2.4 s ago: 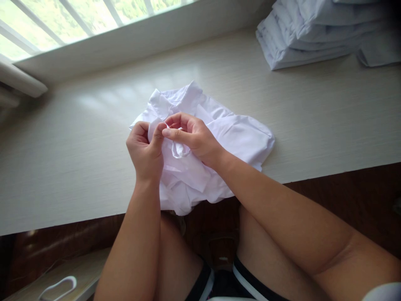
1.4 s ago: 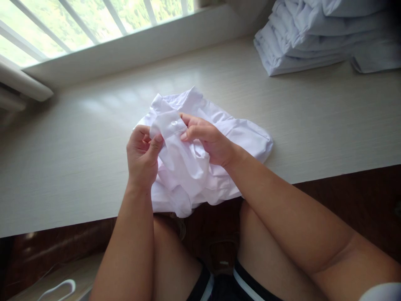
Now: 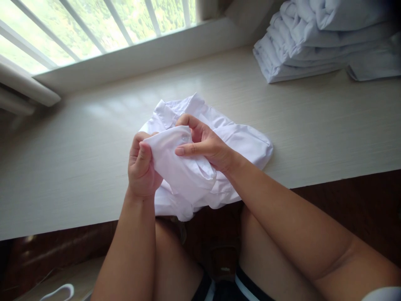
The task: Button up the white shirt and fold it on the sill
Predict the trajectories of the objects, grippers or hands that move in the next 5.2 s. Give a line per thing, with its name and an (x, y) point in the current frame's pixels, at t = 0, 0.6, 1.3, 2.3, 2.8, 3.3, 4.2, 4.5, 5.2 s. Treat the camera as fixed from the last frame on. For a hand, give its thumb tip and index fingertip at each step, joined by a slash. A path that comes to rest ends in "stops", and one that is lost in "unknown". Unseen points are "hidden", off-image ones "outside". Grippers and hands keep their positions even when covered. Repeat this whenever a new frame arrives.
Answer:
white long-sleeved button shirt: (197, 166) (196, 167) (196, 167) (196, 174) (196, 173) (196, 174) (185, 171) stops
left hand: (145, 142)/(153, 153) (169, 143)/(165, 148) (161, 138)/(156, 134) (166, 139)/(167, 146) (154, 135)/(168, 141) (200, 161)/(198, 145) (135, 139)/(139, 146) unknown
right hand: (173, 153)/(184, 134) (175, 146)/(178, 131) (168, 142)/(177, 147) (161, 149)/(183, 157) (163, 143)/(184, 152) (170, 132)/(174, 138) (188, 143)/(188, 138) (190, 144)/(189, 137) (189, 142)/(190, 141)

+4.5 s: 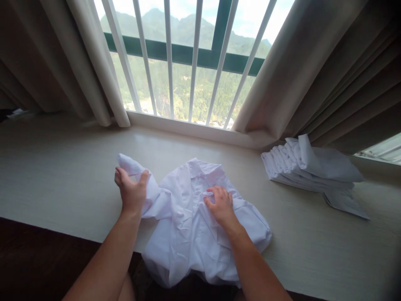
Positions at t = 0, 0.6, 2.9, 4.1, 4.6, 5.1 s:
white long-sleeved button shirt: (194, 222) (194, 221) (199, 241) (206, 220) (210, 222) (205, 232)
right hand: (207, 197)/(207, 191) (208, 195)/(208, 195) (282, 231)/(275, 218) (217, 183)/(219, 170) (268, 242)/(275, 257) (279, 261)/(281, 262)

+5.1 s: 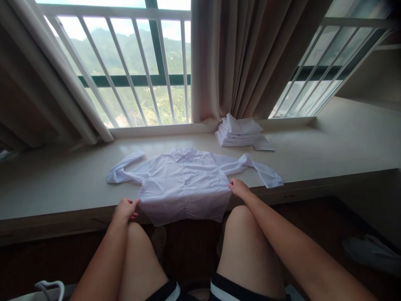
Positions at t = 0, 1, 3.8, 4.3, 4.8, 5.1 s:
left hand: (144, 197)/(138, 201) (137, 194)/(132, 187) (175, 173)/(173, 167) stops

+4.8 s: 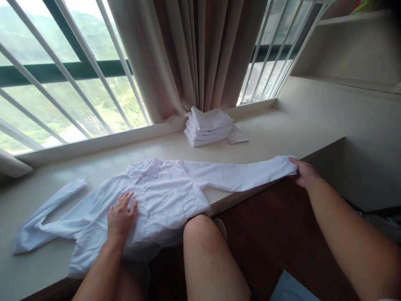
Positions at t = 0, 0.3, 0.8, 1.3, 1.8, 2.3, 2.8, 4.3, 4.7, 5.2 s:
white long-sleeved button shirt: (148, 206) (148, 206) (116, 222) (141, 214) (145, 208) (149, 206) (151, 208) (155, 203) (153, 206) (162, 197)
left hand: (136, 201)/(134, 193) (134, 202)/(135, 195) (111, 204)/(118, 199) (103, 198)/(101, 196) (98, 203)/(95, 198) (99, 207)/(98, 199) (111, 206)/(107, 199) (130, 210)/(119, 201) (84, 224)/(88, 216) (43, 217)/(22, 219)

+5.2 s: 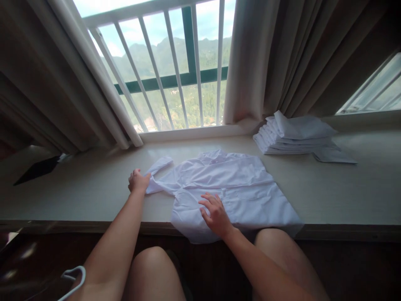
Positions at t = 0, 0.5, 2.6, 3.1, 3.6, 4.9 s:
white long-sleeved button shirt: (222, 191) (225, 190) hidden (214, 196) hidden (216, 195)
left hand: (150, 174)/(140, 171) (124, 175)/(131, 170) unknown
right hand: (202, 209)/(198, 204) (195, 204)/(193, 205) unknown

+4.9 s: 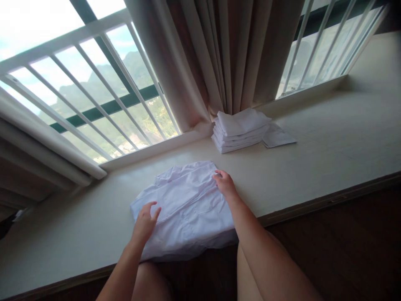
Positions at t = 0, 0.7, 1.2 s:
white long-sleeved button shirt: (187, 209) (179, 213) (180, 207)
left hand: (160, 208)/(158, 204) (150, 217)/(142, 210) (153, 188)/(147, 182)
right hand: (214, 175)/(214, 172) (203, 191)/(203, 181) (192, 175)/(197, 166)

